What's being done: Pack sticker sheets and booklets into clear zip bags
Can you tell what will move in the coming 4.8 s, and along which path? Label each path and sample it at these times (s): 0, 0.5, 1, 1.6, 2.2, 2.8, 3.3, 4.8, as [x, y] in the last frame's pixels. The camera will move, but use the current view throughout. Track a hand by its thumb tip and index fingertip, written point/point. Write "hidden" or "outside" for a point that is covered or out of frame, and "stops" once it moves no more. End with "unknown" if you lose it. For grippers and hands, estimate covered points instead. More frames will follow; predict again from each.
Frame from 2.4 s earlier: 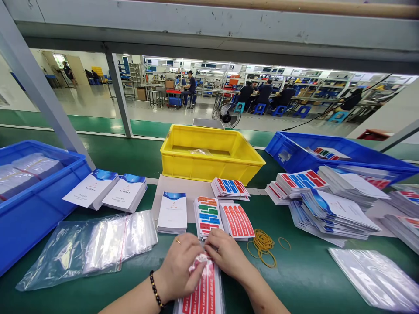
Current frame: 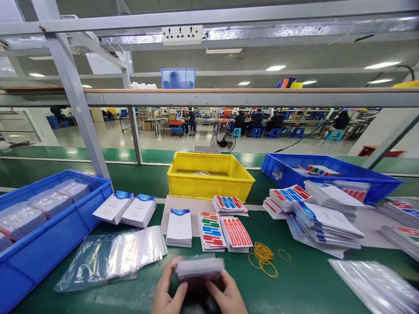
stack of filled zip bags: [199, 270] [201, 265] [207, 264] [197, 187] [195, 192] [195, 193] [194, 193] [180, 194]
left hand: [182, 279]/[179, 259] [192, 273]/[177, 244] [187, 271]/[192, 256] [189, 189]/[190, 181] [178, 175]/[178, 168] [178, 177]/[175, 179] [177, 177]/[175, 178] [172, 187]/[171, 183]
right hand: [207, 280]/[202, 269] [212, 277]/[217, 246] [212, 271]/[206, 268] [201, 192]/[201, 190] [197, 191]/[197, 192] [198, 191]/[198, 192] [197, 193]/[197, 193] [184, 194]/[184, 194]

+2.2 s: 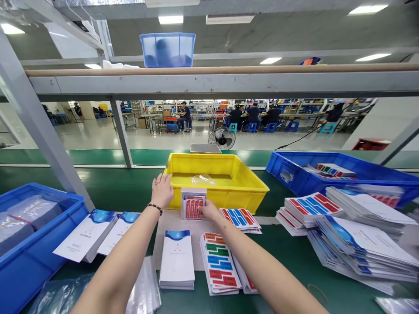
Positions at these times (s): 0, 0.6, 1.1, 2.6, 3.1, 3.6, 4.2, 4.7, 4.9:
stack of filled zip bags: [194, 204] [194, 205] [193, 206] [176, 210] [190, 205] stops
left hand: [172, 187]/[172, 177] [172, 190]/[169, 192] [171, 189]/[169, 190] [166, 204]/[165, 197] [184, 198]/[183, 195] [173, 203]/[171, 196] [132, 303]/[126, 313] outside [211, 305]/outside
right hand: [197, 204]/[197, 204] [198, 204]/[198, 205] [197, 207]/[196, 207] [180, 209]/[181, 209] [193, 205]/[194, 204] [202, 209]/[206, 198] [223, 294]/[215, 292] outside/[189, 304] outside/[196, 293]

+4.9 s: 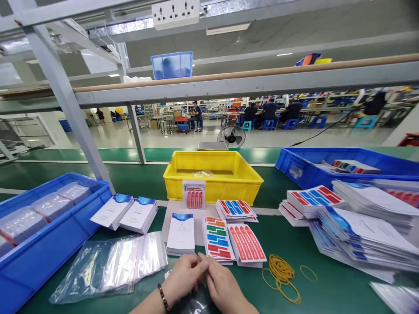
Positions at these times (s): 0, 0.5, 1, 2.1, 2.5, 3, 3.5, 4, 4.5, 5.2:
clear zip bag: [191, 290] [185, 273] [187, 274] [203, 298] [196, 301] [219, 287] stops
white and blue booklet: [181, 231] [181, 231] [181, 231] [181, 231] [181, 232] [207, 276] [208, 284] [205, 272] [189, 288] [189, 295]
multicolour sticker sheet: [217, 238] [217, 238] [217, 238] [217, 238] [217, 238] [217, 238] [212, 234] [207, 237] [197, 257] [203, 270]
red sticker sheet: [246, 242] [246, 242] [246, 242] [246, 242] [246, 242] [246, 242] [246, 242] [246, 242] [246, 242] [240, 236]
left hand: [206, 261]/[201, 276] [205, 268]/[201, 282] [206, 271]/[198, 284] [202, 294]/[207, 302] [206, 297]/[209, 307] [197, 265]/[208, 263] [202, 282]/[215, 288] [194, 248]/[204, 253] [188, 239]/[205, 246] [200, 253]/[204, 261]
right hand: [206, 273]/[196, 257] [207, 276]/[210, 285] [207, 274]/[214, 287] [203, 255]/[197, 259] [187, 246]/[185, 249] [218, 249]/[214, 250] [215, 248]/[212, 247] [223, 248]/[225, 236] [202, 278]/[203, 284] [238, 240]/[244, 247]

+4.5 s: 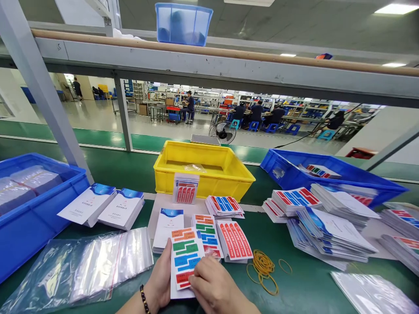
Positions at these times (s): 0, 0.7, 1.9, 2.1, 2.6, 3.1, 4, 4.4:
multicolour sticker sheet: [187, 259] [193, 271] [183, 275] [183, 275] [186, 274] [184, 292] [190, 292] [189, 290]
red sticker sheet: hidden [230, 235] [193, 256] [193, 252] [194, 257] [201, 287] [196, 283] [191, 279]
red sticker sheet: [234, 239] [230, 233] [193, 253] [193, 249] [194, 252] [214, 223] [210, 227] [210, 227]
left hand: [178, 239]/[196, 246] [190, 254]/[193, 261] [181, 247]/[188, 260] [185, 249]/[194, 255] [194, 262]/[198, 261] [197, 276]/[200, 279] [193, 257]/[199, 269] [195, 261]/[196, 261]
right hand: [193, 285]/[193, 290] [227, 238]/[233, 245] [194, 281]/[188, 282] [193, 279]/[188, 278] [194, 270]/[192, 256] [217, 235]/[211, 229] [208, 255]/[206, 255] [205, 252]/[202, 247]

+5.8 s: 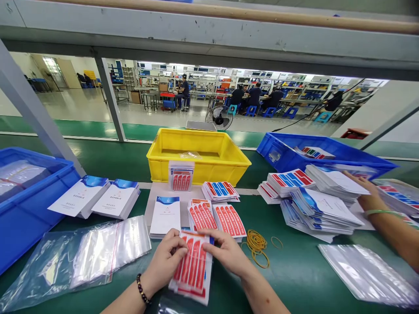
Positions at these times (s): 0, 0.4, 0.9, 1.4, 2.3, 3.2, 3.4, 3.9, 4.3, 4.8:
clear zip bag: [185, 283] [190, 287] [189, 286] [193, 282] [191, 287] [192, 290] [191, 292] [191, 292] [192, 292] [191, 289]
multicolour sticker sheet: [192, 269] [191, 285] [191, 284] [194, 281] [192, 287] stops
red sticker sheet: [192, 263] [189, 293] [189, 292] [193, 290] [192, 293] stops
left hand: [187, 248]/[188, 254] [189, 248]/[188, 243] [188, 246]/[185, 251] [186, 241]/[179, 250] [190, 253]/[188, 259] [190, 259]/[189, 263] [191, 258]/[189, 263] [192, 257]/[188, 262] [193, 259]/[189, 264] [190, 257]/[186, 263]
right hand: [202, 246]/[197, 235] [201, 258]/[191, 253] [195, 252]/[198, 256] [197, 248]/[200, 252] [194, 257]/[194, 259] [194, 256]/[196, 263] [195, 255]/[199, 265] [196, 257]/[197, 263] [195, 261]/[197, 264] [199, 258]/[202, 262]

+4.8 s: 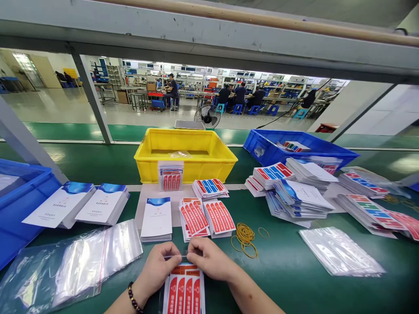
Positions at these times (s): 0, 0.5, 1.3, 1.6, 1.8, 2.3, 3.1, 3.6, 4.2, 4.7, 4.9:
clear zip bag: hidden [117, 252] [127, 261] [159, 272] [162, 276] [158, 266] [178, 278] [178, 286] [177, 297] hidden hidden
white and blue booklet: [156, 217] [156, 217] [156, 217] [156, 217] [156, 217] [156, 217] [156, 217] [156, 220] [183, 253] [182, 271] [180, 276]
left hand: [182, 258]/[178, 264] [172, 261]/[179, 252] [130, 257]/[128, 274] [182, 266]/[174, 279] [179, 242]/[179, 257] [181, 256]/[173, 271] [173, 263]/[175, 266] [183, 284]/[178, 291] [171, 248]/[179, 250] [180, 267]/[188, 264] [180, 271]/[189, 266]
right hand: [191, 257]/[194, 261] [192, 241]/[192, 242] [178, 258]/[176, 265] [181, 257]/[173, 244] [185, 257]/[173, 243] [182, 255]/[187, 268] [193, 268]/[198, 271] [165, 236]/[159, 230] [194, 225]/[188, 226] [192, 214]/[189, 201] [191, 204]/[192, 205]

